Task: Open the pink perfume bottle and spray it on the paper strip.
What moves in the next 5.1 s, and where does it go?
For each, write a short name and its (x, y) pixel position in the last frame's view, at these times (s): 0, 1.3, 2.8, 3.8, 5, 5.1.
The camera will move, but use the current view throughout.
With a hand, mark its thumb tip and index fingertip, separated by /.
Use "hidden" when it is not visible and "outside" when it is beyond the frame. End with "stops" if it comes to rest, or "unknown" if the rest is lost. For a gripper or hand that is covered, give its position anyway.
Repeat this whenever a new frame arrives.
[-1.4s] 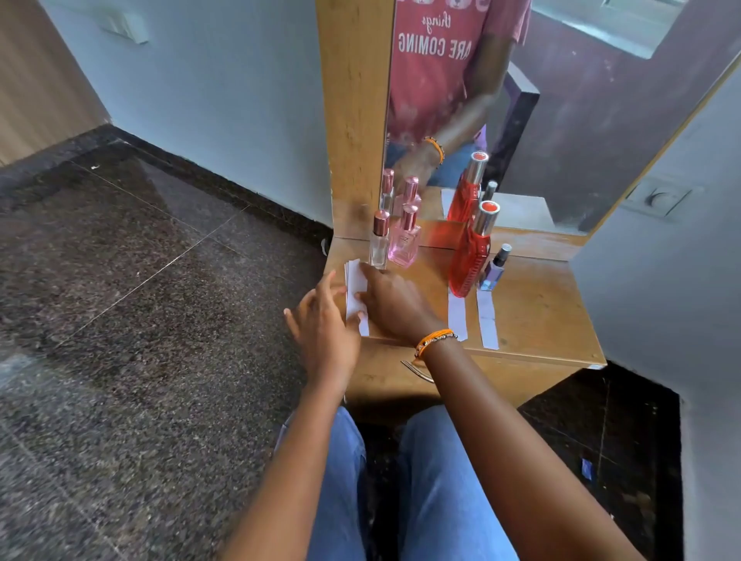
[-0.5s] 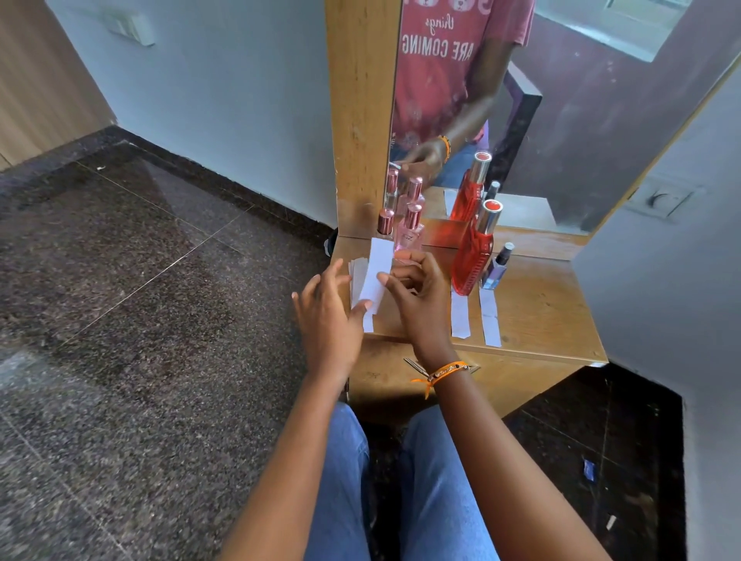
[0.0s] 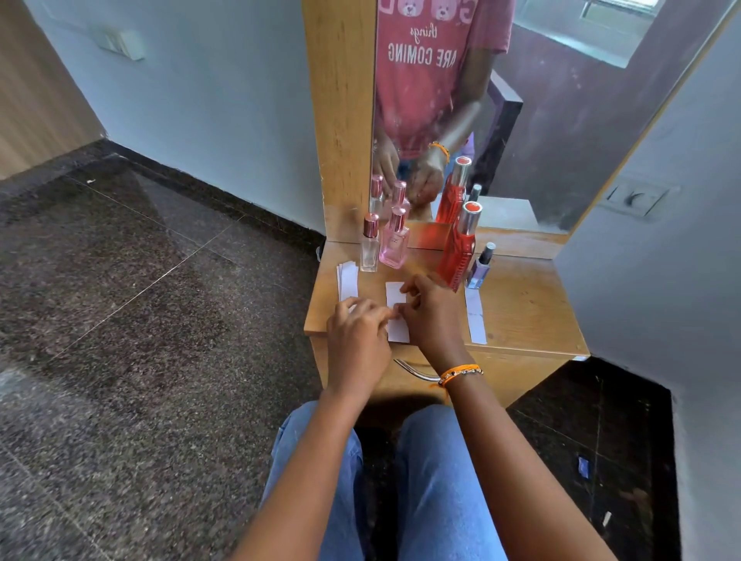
pink perfume bottle: (394, 245) (425, 306) (448, 327) (473, 313) (458, 307) (461, 305)
pink perfume cap: (398, 217) (445, 279) (511, 313) stops
white paper strip: (397, 311) (400, 286) (403, 296) (436, 298) (429, 323) (429, 323)
left hand: (383, 324)/(398, 313) (450, 315)/(433, 282) (394, 297)/(392, 262) (430, 301)/(438, 299) (426, 301)/(423, 290) (426, 301)/(422, 290)
right hand: (401, 308)/(403, 295) (430, 268)/(442, 272) (449, 328)/(452, 299) (453, 314)/(472, 269) (442, 313)/(445, 267) (448, 313)/(450, 267)

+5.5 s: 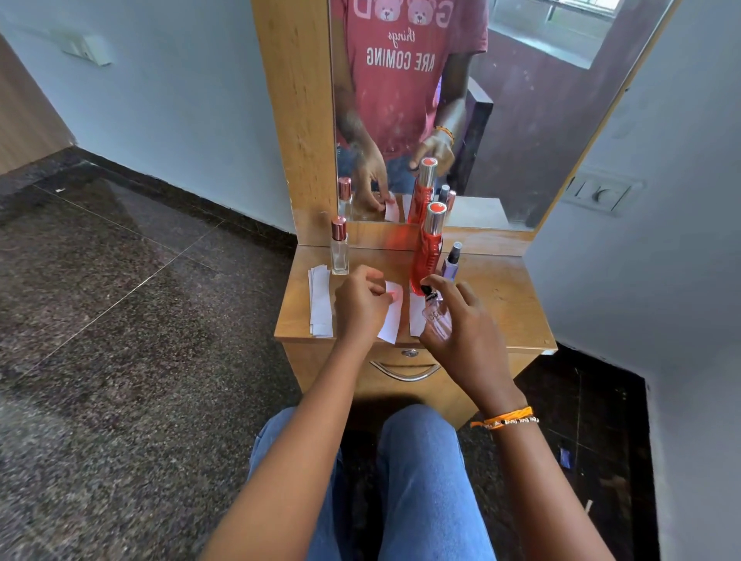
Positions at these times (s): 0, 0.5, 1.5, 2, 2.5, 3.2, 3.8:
pink perfume bottle: (438, 319) (432, 325) (426, 329) (424, 332) (403, 319) (388, 264) (386, 265)
pink perfume cap: (478, 310) (478, 310) (475, 312) (440, 296) (414, 281) (396, 239) (395, 241)
white paper strip: (391, 312) (394, 303) (381, 301) stops
left hand: (396, 292)/(381, 278) (391, 288)/(378, 264) (417, 319)/(422, 312) (416, 322)/(421, 308) (401, 306)/(407, 292) (351, 312)/(364, 302) (351, 310)/(366, 299)
right hand: (427, 332)/(423, 279) (416, 335)/(420, 285) (473, 319)/(461, 302) (440, 305)/(432, 279) (409, 327)/(411, 302) (388, 269)/(405, 266) (388, 277)/(405, 274)

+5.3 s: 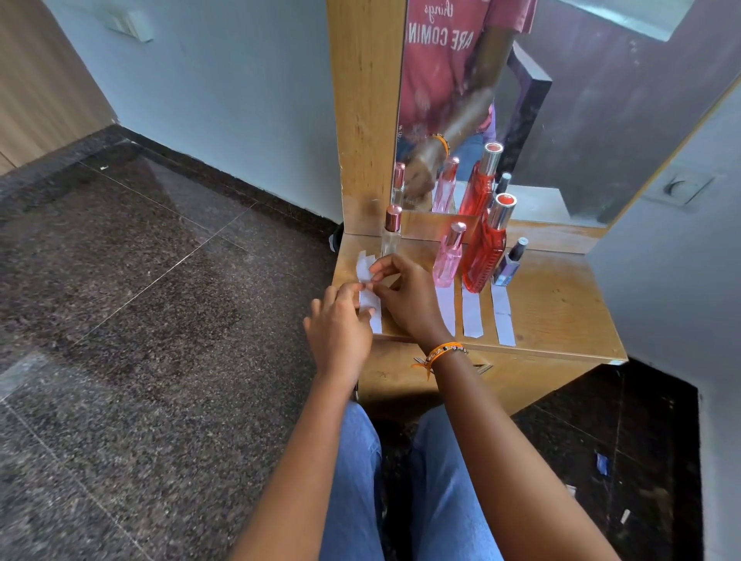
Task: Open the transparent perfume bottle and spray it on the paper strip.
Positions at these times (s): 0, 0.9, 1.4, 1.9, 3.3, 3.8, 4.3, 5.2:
transparent perfume bottle: (390, 243) (390, 243) (390, 242) (440, 293) (563, 320) (561, 332) (529, 319) (526, 317)
rose-gold perfume cap: (393, 217) (393, 217) (392, 218) (466, 263) (565, 301) (598, 295) (557, 287) (552, 281)
white paper strip: (368, 291) (379, 296) (380, 302) (405, 311) (536, 322) (542, 326) (549, 332) (549, 332)
left hand: (370, 306)/(360, 281) (374, 272)/(379, 279) (375, 280)/(377, 288) (405, 288)/(405, 298) (511, 320)/(523, 311) (559, 356)/(547, 307) (534, 340)/(530, 299) (537, 335)/(530, 305)
right hand: (372, 285)/(371, 274) (377, 279)/(382, 287) (388, 248)/(391, 221) (436, 285)/(444, 265) (542, 313)/(545, 316) (561, 292)/(560, 273) (556, 289)/(541, 258) (546, 288)/(560, 248)

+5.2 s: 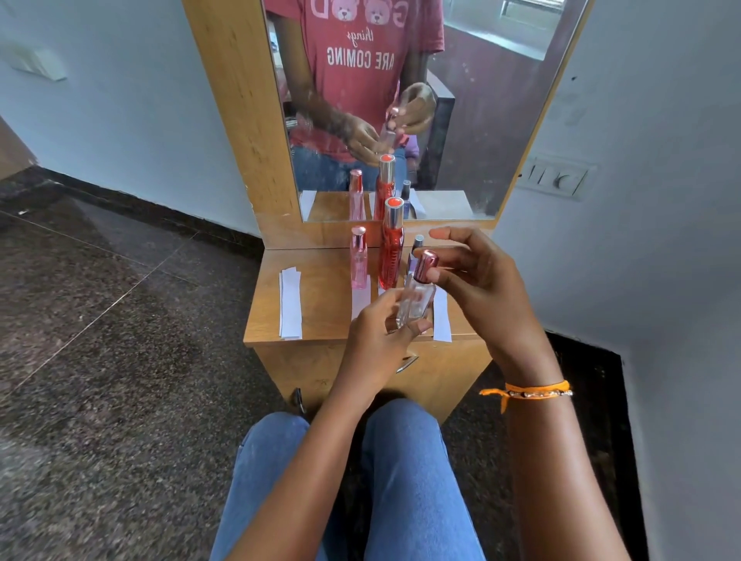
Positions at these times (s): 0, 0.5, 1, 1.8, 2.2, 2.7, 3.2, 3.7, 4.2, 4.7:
transparent perfume bottle: (416, 302) (420, 301) (421, 305) (494, 323) (486, 325) (466, 342) (445, 351) (438, 341) (436, 343) (434, 332)
rose-gold perfume cap: (426, 266) (478, 260) (477, 301) stops
white paper strip: (441, 315) (441, 315) (441, 315) (445, 313) (447, 312) (425, 327) (402, 347) (392, 349) (402, 358) (404, 358)
left hand: (430, 317)/(423, 291) (431, 322)/(429, 297) (430, 325)/(425, 299) (434, 298)/(435, 268) (433, 295)/(442, 277) (428, 311)/(425, 297) (403, 326)/(398, 320) (411, 322)/(411, 307) (406, 320)/(402, 310) (405, 326)/(404, 310)
right hand: (423, 272)/(430, 236) (472, 260)/(481, 243) (477, 297)/(498, 272) (481, 326)/(483, 311) (471, 331)/(475, 314) (464, 334)/(463, 296) (428, 342)/(436, 298) (420, 338)/(428, 298) (416, 348)/(417, 306) (428, 350)/(415, 296)

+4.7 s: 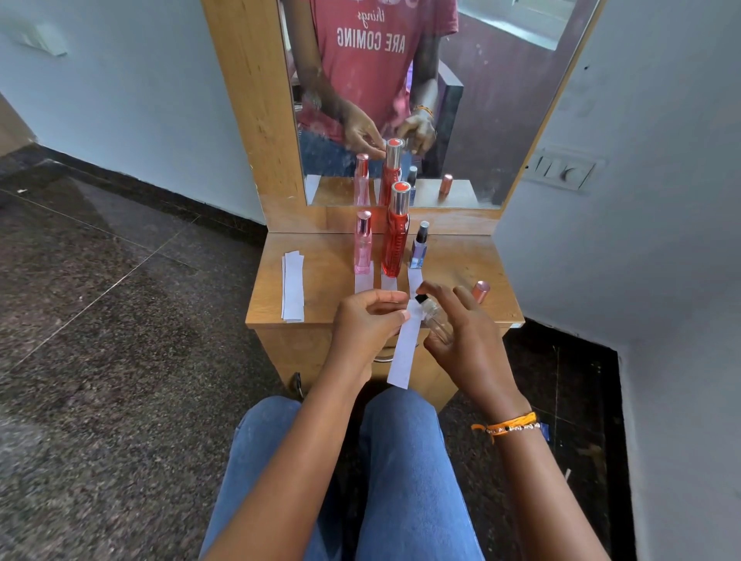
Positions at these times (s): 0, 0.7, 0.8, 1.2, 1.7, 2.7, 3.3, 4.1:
transparent perfume bottle: (437, 319) (435, 319) (436, 319) (438, 321) (438, 318) (429, 307) (431, 306) (453, 294)
white paper strip: (405, 344) (400, 343) (400, 343) (400, 337) (415, 328) (407, 339) (404, 338) (420, 321)
left hand: (408, 312)/(408, 296) (400, 309)/(396, 289) (399, 308)/(395, 288) (396, 304)/(395, 280) (409, 305)/(401, 279) (405, 305)/(400, 290) (405, 304)/(402, 283) (422, 286)/(416, 263)
right hand: (430, 336)/(419, 283) (429, 336)/(416, 283) (428, 336)/(419, 282) (420, 324)/(433, 284) (421, 313)/(437, 280) (443, 313)/(408, 274) (439, 313)/(411, 270) (427, 286)/(446, 270)

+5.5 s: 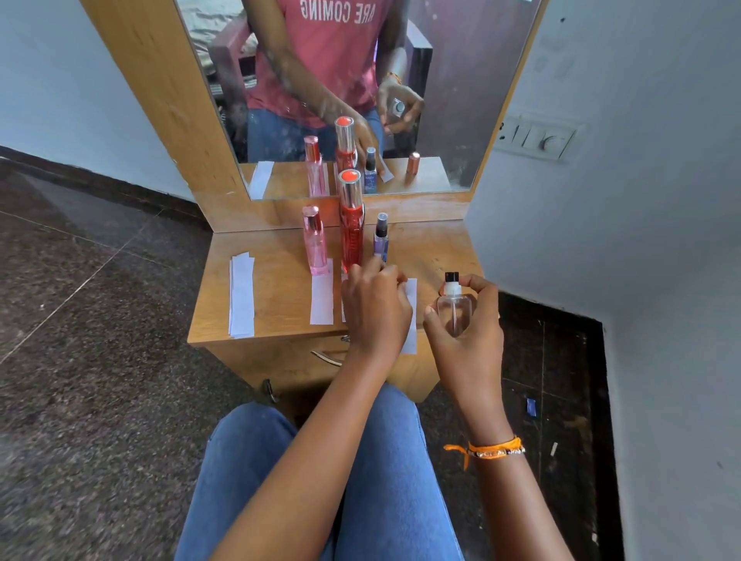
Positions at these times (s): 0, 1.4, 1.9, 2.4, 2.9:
transparent perfume bottle: (454, 312) (410, 332) (383, 338) (376, 336) (389, 313)
rose-gold perfume cap: (446, 289) (446, 289) (436, 284) (389, 295) (395, 281)
white paper strip: (410, 316) (385, 289) stops
left hand: (395, 281)/(400, 276) (411, 322)/(412, 309) (391, 319)/(396, 310) (383, 318)/(391, 295) (382, 312)/(388, 275)
right hand: (427, 308)/(452, 279) (384, 340)/(422, 310) (434, 286)/(428, 270) (369, 304)/(388, 288) (391, 321)/(390, 286)

